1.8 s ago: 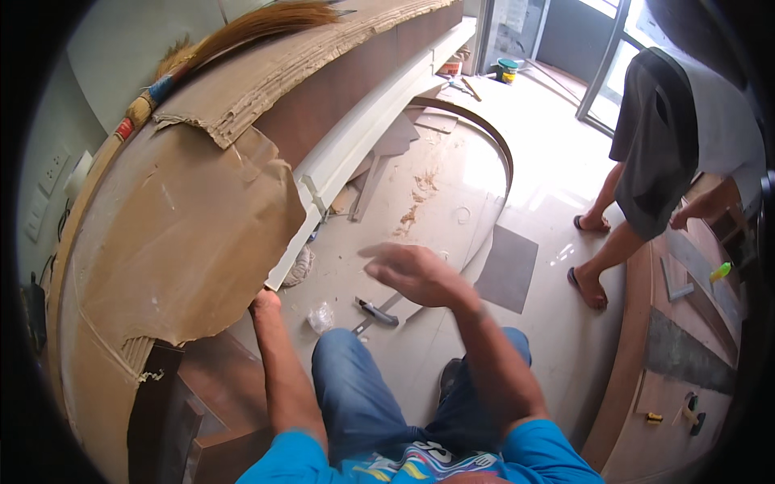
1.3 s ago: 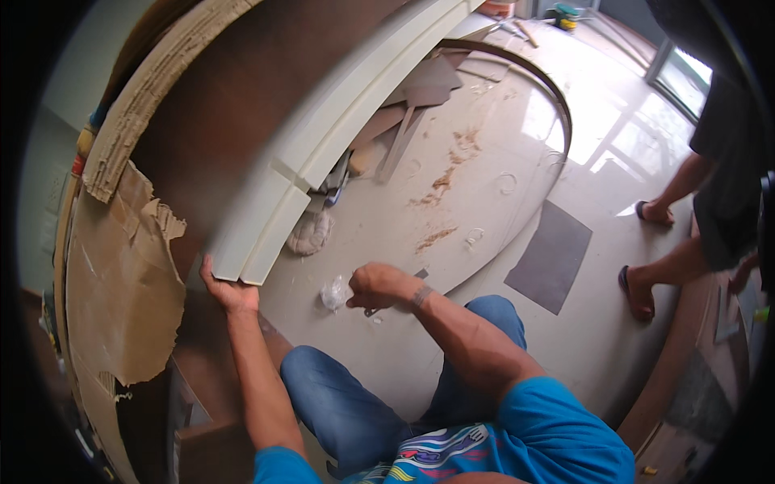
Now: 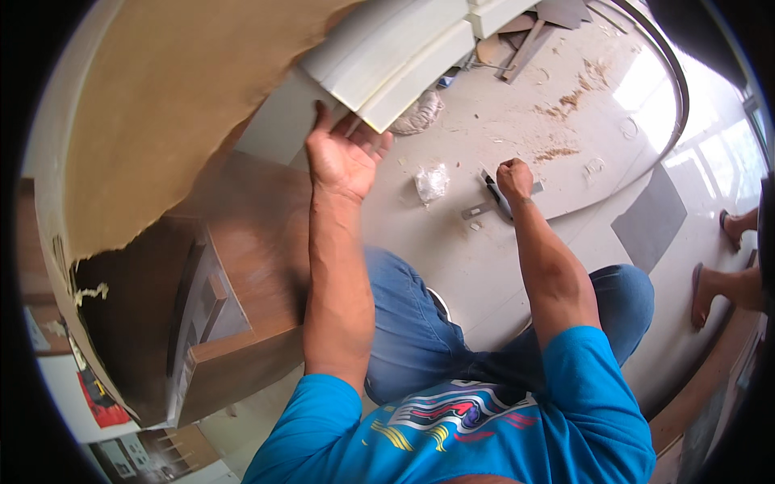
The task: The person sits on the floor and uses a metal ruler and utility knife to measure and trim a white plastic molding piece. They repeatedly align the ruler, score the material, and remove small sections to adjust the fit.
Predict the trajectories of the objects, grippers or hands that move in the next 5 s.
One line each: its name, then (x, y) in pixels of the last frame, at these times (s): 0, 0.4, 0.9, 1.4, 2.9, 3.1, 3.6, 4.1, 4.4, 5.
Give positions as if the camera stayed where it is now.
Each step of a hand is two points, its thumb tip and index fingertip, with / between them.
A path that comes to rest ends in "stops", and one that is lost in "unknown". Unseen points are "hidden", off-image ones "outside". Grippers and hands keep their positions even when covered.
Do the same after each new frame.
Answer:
metal ruler: (499, 202) (499, 202) (499, 202) (499, 202) (527, 108) (518, 127) (534, 126) (533, 123) (531, 125) (526, 103)
left hand: (315, 98)/(359, 100) (320, 101)/(355, 105) (332, 112)/(354, 120) (345, 108)/(353, 127) (359, 120)/(366, 122) (380, 126)/(372, 124) (383, 131)/(376, 124) (369, 124)/(375, 128) (378, 122)/(373, 135) (364, 125)/(368, 133)
right hand: (502, 165)/(499, 166) (486, 168)/(484, 171) (480, 173)/(479, 174) (525, 151)/(524, 151) (538, 132)/(531, 147) (528, 146)/(523, 160) (524, 140)/(522, 139) (518, 137)/(515, 138) (517, 137)/(516, 138) (504, 117)/(506, 118)

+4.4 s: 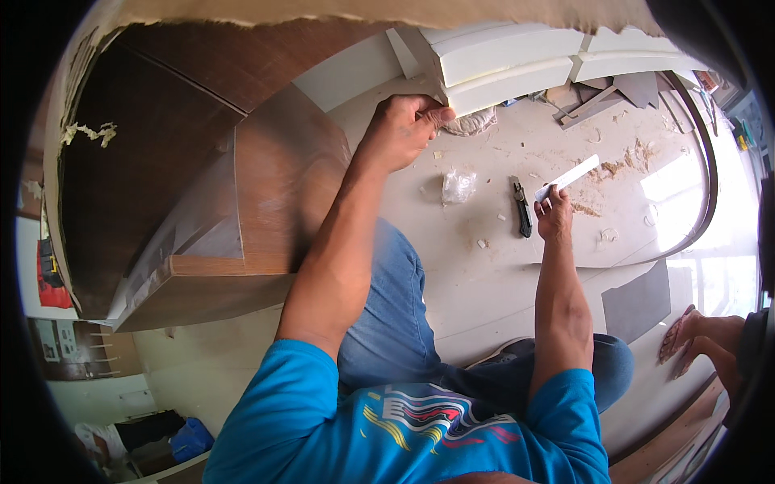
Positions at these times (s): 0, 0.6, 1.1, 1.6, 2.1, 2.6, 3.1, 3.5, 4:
metal ruler: (568, 178) (576, 158) (570, 174) (576, 150) (527, 118) (513, 121) (506, 113) (500, 120) (494, 111)
left hand: (460, 112)/(444, 121) (443, 109)/(439, 118) (437, 86)/(443, 109) (445, 116)/(434, 121) (484, 157)/(476, 146) (462, 157)/(459, 161) (467, 158)/(460, 162) (453, 160)/(451, 163) (464, 148)/(452, 152)
right hand: (556, 183)/(554, 184) (555, 161)/(555, 162) (546, 176)/(547, 179) (540, 147)/(537, 147) (479, 142)/(478, 138) (545, 100)/(544, 98) (528, 84)/(525, 94) (527, 86)/(511, 95) (508, 81)/(505, 91)

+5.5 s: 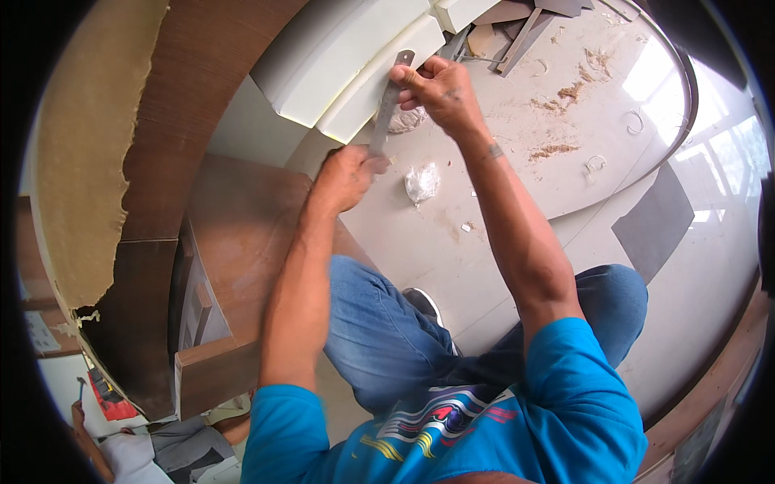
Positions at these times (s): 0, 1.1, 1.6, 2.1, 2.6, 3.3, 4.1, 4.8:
metal ruler: (387, 109) (386, 108) (380, 110) (377, 116) (373, 122) (368, 126) (360, 130) (401, 172)
left hand: (381, 159)/(381, 164) (378, 157)/(374, 161) (362, 161)/(361, 165) (361, 168)/(364, 173) (356, 178)/(358, 178) (346, 176)/(350, 178) (333, 185)/(338, 187) (375, 211)/(375, 213)
right hand: (391, 67)/(399, 74) (385, 72)/(399, 73) (387, 69)/(399, 73) (384, 75)/(397, 76) (373, 83)/(392, 75) (376, 80)/(395, 79) (378, 86)/(393, 80) (351, 109)/(376, 99)

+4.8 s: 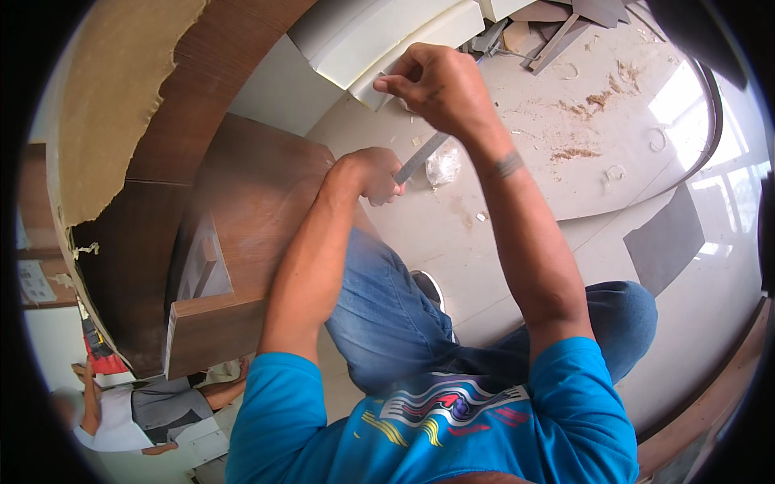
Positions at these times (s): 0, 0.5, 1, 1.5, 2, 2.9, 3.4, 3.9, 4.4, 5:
metal ruler: (423, 155) (416, 149) (405, 152) (420, 111) (401, 100) (485, 191) stops
black utility knife: hidden (508, 167) (508, 167) (508, 167) (508, 164) (508, 161) (503, 155) (430, 127) (421, 118) (396, 116)
left hand: (392, 189)/(393, 191) (385, 185)/(386, 187) (377, 185)/(379, 187) (391, 152)/(395, 150) (401, 143)/(392, 138) (362, 126)/(370, 116) (395, 122)/(391, 106) (424, 132)/(396, 100) (423, 131)/(407, 95) (417, 133)/(409, 101)
right hand: (383, 81)/(409, 75) (414, 85)/(421, 86) (429, 84)/(434, 90) (449, 86)/(448, 95) (424, 79)/(425, 83) (518, 165)/(525, 157) (503, 153)/(507, 152) (435, 118)/(427, 109) (410, 109)/(405, 108) (387, 118)/(383, 116)

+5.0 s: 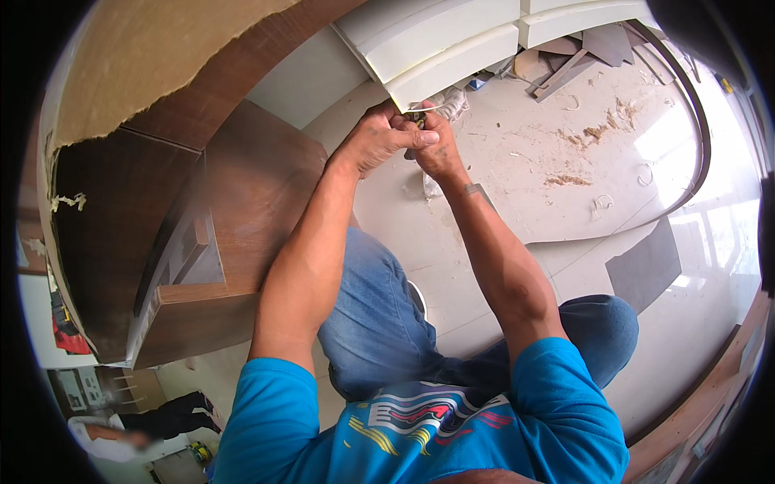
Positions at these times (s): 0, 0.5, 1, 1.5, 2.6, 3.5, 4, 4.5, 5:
black utility knife: (415, 122) (411, 122) (411, 121) (410, 120) (410, 121) (450, 128) (514, 131) (486, 133) (416, 118)
thin white plastic trim sliver: (424, 109) (424, 109) (424, 109) (424, 109) (424, 109) (422, 125) (420, 160) hidden hidden
left hand: (435, 141)/(427, 110) (434, 140)/(427, 112) (430, 138)/(425, 112) (428, 139)/(424, 111) (424, 134)/(424, 111) (428, 144)/(416, 116) (425, 142)/(414, 146) (409, 114)/(401, 120) (429, 127)/(407, 112)
right hand: (402, 122)/(396, 120) (400, 128)/(397, 115) (401, 123)/(398, 118) (402, 125)/(396, 118) (396, 130)/(392, 122) (448, 106)/(444, 111) (522, 107)/(516, 116) (480, 109)/(478, 121) (402, 121)/(400, 118)

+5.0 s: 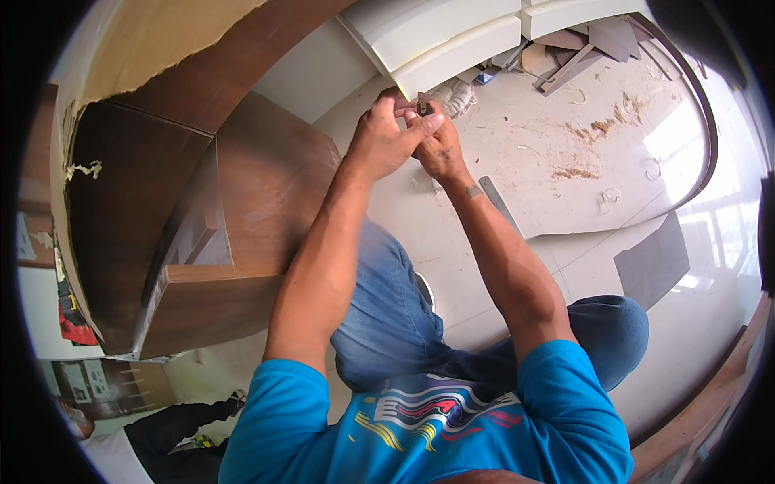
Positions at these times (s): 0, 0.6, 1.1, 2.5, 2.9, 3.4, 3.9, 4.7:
black utility knife: (423, 109) (417, 103) (416, 103) hidden (435, 119) (521, 123) (505, 138) (546, 181)
left hand: (434, 117)/(414, 103) (426, 109)/(405, 114) (422, 110)/(407, 108) (409, 113)/(399, 99) (419, 109)/(404, 109) (410, 113)/(406, 123) (434, 140)/(415, 144) (387, 76)/(386, 92)
right hand: (408, 112)/(406, 109) (396, 114)/(400, 113) (395, 114)/(394, 115) (390, 117)/(385, 116) (426, 113)/(417, 119) (549, 98)/(524, 107) (490, 120)/(512, 131) (546, 181)/(551, 184)

